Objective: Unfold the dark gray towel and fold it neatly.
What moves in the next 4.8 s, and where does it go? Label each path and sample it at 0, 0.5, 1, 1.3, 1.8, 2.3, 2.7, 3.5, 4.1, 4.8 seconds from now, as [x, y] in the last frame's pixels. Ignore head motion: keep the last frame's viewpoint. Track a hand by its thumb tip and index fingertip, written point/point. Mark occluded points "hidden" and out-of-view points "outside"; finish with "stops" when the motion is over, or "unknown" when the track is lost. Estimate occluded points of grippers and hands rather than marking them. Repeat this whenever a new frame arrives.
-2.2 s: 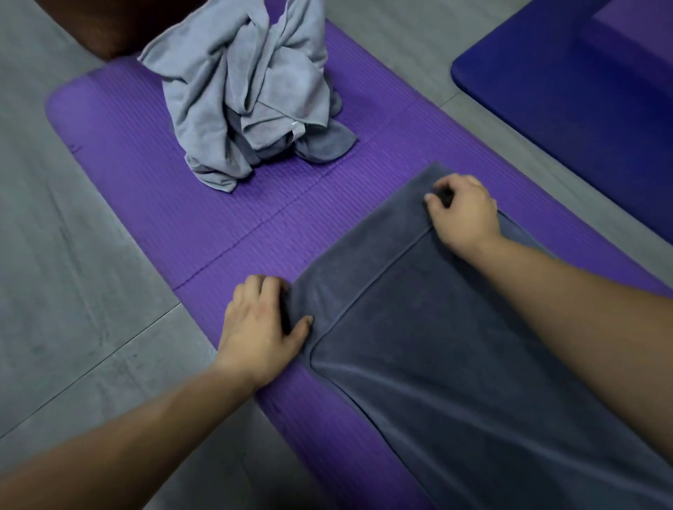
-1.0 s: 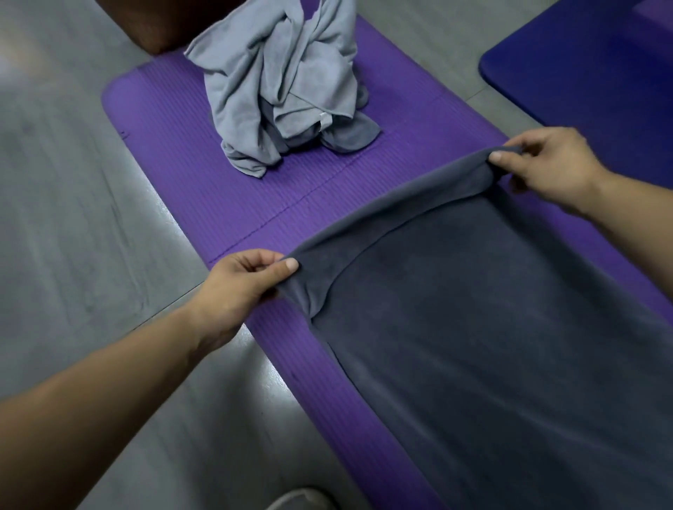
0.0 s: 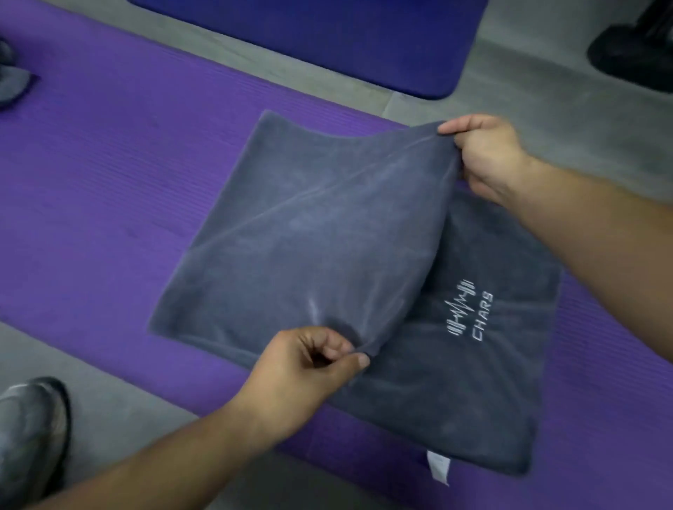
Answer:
dark gray towel with white logo: [347, 279] [404, 290] [410, 292] [410, 294] [416, 308] [418, 319] [401, 301] [357, 270] [343, 269] [370, 284]
left hand: [371, 354]/[354, 363] [526, 439]/[504, 444] [559, 458]/[522, 454] [572, 472]/[521, 455] [355, 293]/[332, 256] [284, 298]/[272, 262] [262, 280]/[243, 277] [189, 264]/[183, 269] [174, 284]/[166, 292] [281, 338]/[276, 345]
right hand: [458, 152]/[440, 136] [566, 212]/[550, 193] [566, 223]/[558, 209] [552, 234]/[549, 217] [498, 251]/[499, 224] [358, 210]/[362, 196] [323, 134]/[336, 140] [295, 105]/[298, 100] [275, 114]/[277, 111] [380, 111]/[376, 111]

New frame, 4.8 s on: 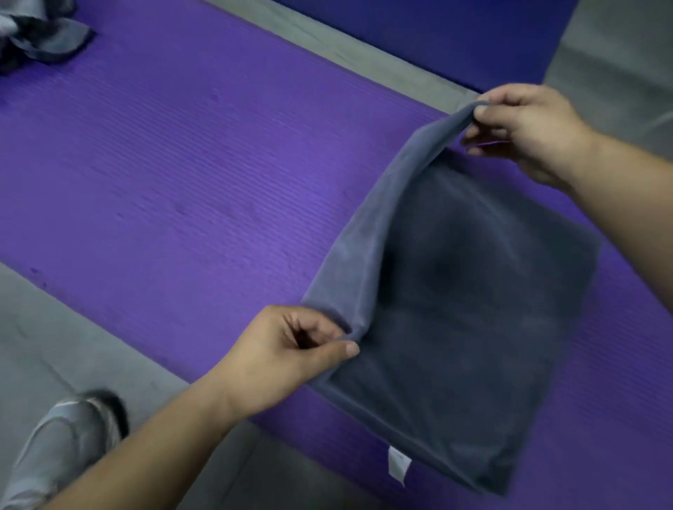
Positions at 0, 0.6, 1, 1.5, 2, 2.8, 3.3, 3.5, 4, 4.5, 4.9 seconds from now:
dark gray towel with white logo: [452, 300] [482, 314] [467, 313] [471, 328] [464, 321] [443, 282] [438, 280] [454, 276] [461, 274] [451, 269] [452, 268]
left hand: [354, 348]/[345, 355] [553, 482]/[522, 480] [523, 427]/[489, 426] [450, 231]/[424, 214] [441, 207]/[427, 210] [347, 196]/[302, 172] [352, 200]/[317, 204] [349, 228]/[307, 237] [397, 324]/[409, 281] [384, 326]/[385, 298] [381, 313]/[380, 299]
right hand: [474, 109]/[472, 108] [617, 232]/[617, 223] [592, 234]/[608, 221] [568, 288]/[593, 293] [538, 298]/[559, 286] [545, 284]/[565, 303] [567, 314]/[581, 312] [599, 283]/[611, 277] [500, 340]/[500, 339] [455, 388]/[471, 365] [465, 369]/[475, 366]

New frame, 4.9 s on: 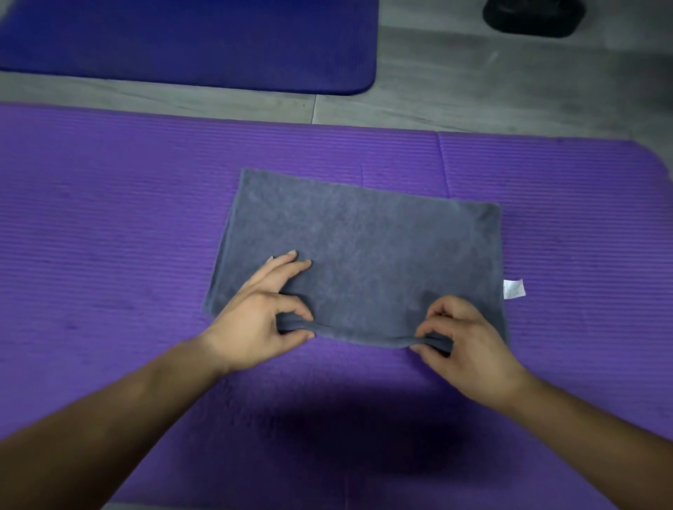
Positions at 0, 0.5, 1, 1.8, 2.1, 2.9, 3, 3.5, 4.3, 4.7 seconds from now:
dark gray towel with white logo: [363, 263] [365, 257] [377, 226] [374, 219] [373, 221] [382, 225] [382, 224] [379, 223] [398, 286] [395, 285]
left hand: [314, 336]/[311, 322] [293, 310]/[292, 305] [305, 176]/[303, 176] [368, 222]/[364, 195] [351, 225]/[337, 186] [267, 196]/[234, 221] [265, 193]/[241, 221] [260, 199]/[238, 206] [282, 286]/[253, 252] [320, 287]/[305, 245]
right hand: [414, 349]/[420, 343] [420, 342]/[426, 340] [430, 201]/[439, 198] [397, 218]/[393, 197] [417, 233]/[428, 196] [458, 216]/[471, 215] [466, 209]/[478, 213] [459, 216]/[484, 219] [479, 260]/[502, 234] [360, 301]/[356, 255]

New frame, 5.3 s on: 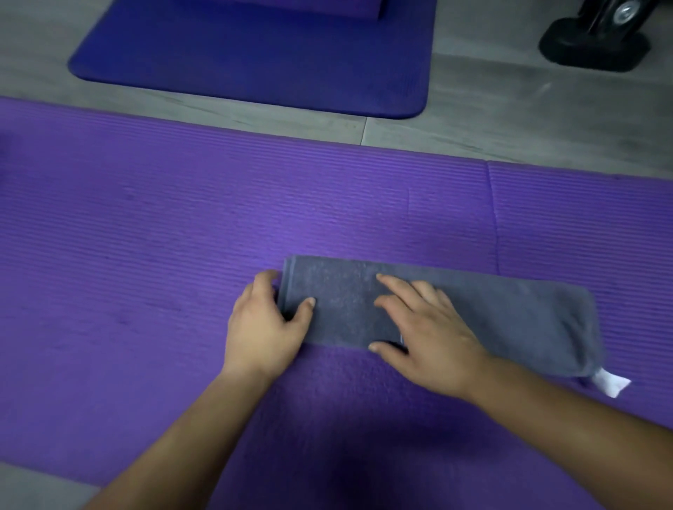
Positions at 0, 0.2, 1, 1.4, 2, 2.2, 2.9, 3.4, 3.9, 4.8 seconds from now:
dark gray towel with white logo: [442, 313] [444, 313] [461, 320] [501, 315] [495, 319] [492, 318] [499, 319] [474, 308] [496, 330] [478, 351]
left hand: [310, 303]/[281, 281] [315, 296]/[286, 284] [370, 281]/[369, 254] [484, 334]/[448, 277] [450, 314]/[438, 267] [436, 303]/[402, 263] [426, 287]/[408, 287] [435, 254]/[447, 250] [483, 308]/[475, 282] [495, 300]/[467, 295]
right hand: [374, 346]/[380, 307] [369, 346]/[373, 307] [425, 276]/[406, 260] [466, 317]/[490, 268] [464, 346]/[471, 296] [462, 345]/[472, 300] [465, 348]/[463, 296] [476, 285]/[434, 286] [507, 331]/[505, 341] [522, 332]/[504, 309]

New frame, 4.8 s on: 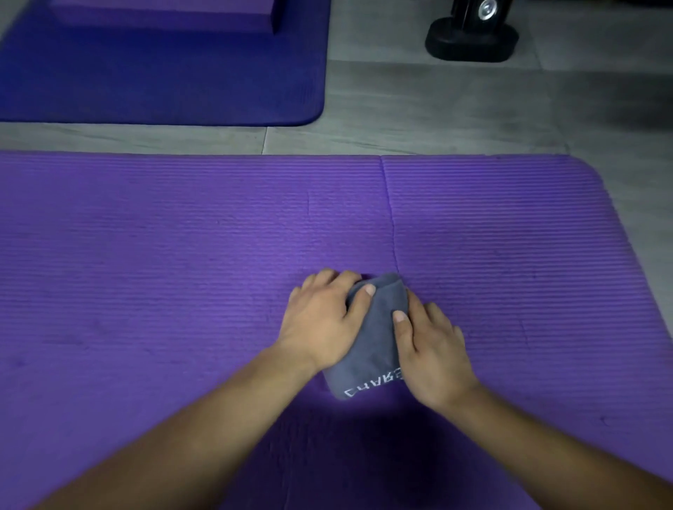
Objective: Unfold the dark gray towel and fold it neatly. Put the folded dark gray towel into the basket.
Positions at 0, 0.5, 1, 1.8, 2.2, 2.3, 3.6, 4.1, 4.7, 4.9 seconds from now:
dark gray towel with white logo: [370, 336] [369, 344] [371, 359] [212, 300] hidden hidden hidden outside outside outside
left hand: [370, 286]/[361, 285] [375, 296]/[340, 301] [385, 318]/[362, 329] [18, 222]/[138, 264] unknown
right hand: [400, 312]/[400, 293] [404, 307]/[404, 293] [391, 321]/[398, 316] [169, 221]/[233, 250] unknown

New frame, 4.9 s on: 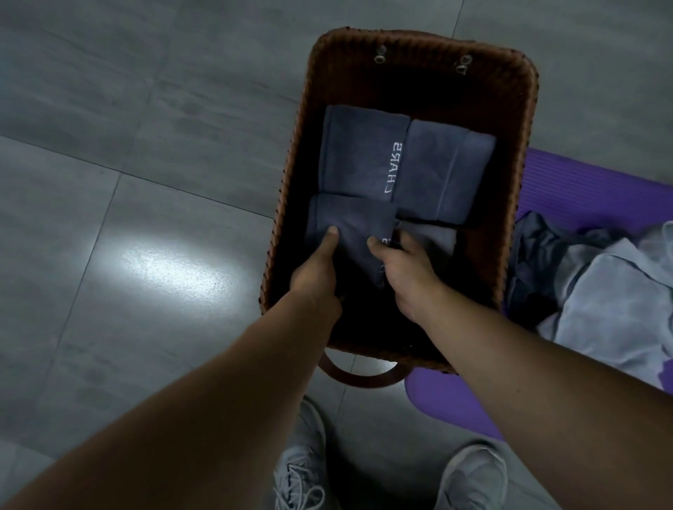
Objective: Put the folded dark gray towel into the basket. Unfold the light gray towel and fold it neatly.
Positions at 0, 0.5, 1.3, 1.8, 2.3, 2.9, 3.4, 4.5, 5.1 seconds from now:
light gray towel: [618, 310] [618, 310] [618, 310] [618, 310] [618, 310] [618, 310] [600, 312] outside outside
left hand: [341, 225]/[334, 251] [333, 230]/[343, 253] [340, 216]/[344, 243] [345, 219]/[329, 248] [361, 222]/[326, 251] [639, 313]/[638, 324] [641, 266]/[612, 241] outside outside
right hand: [367, 238]/[369, 228] [369, 222]/[373, 223] [366, 220]/[376, 221] [373, 224]/[395, 223] [401, 239]/[423, 224] outside [668, 282]/[662, 273] outside outside

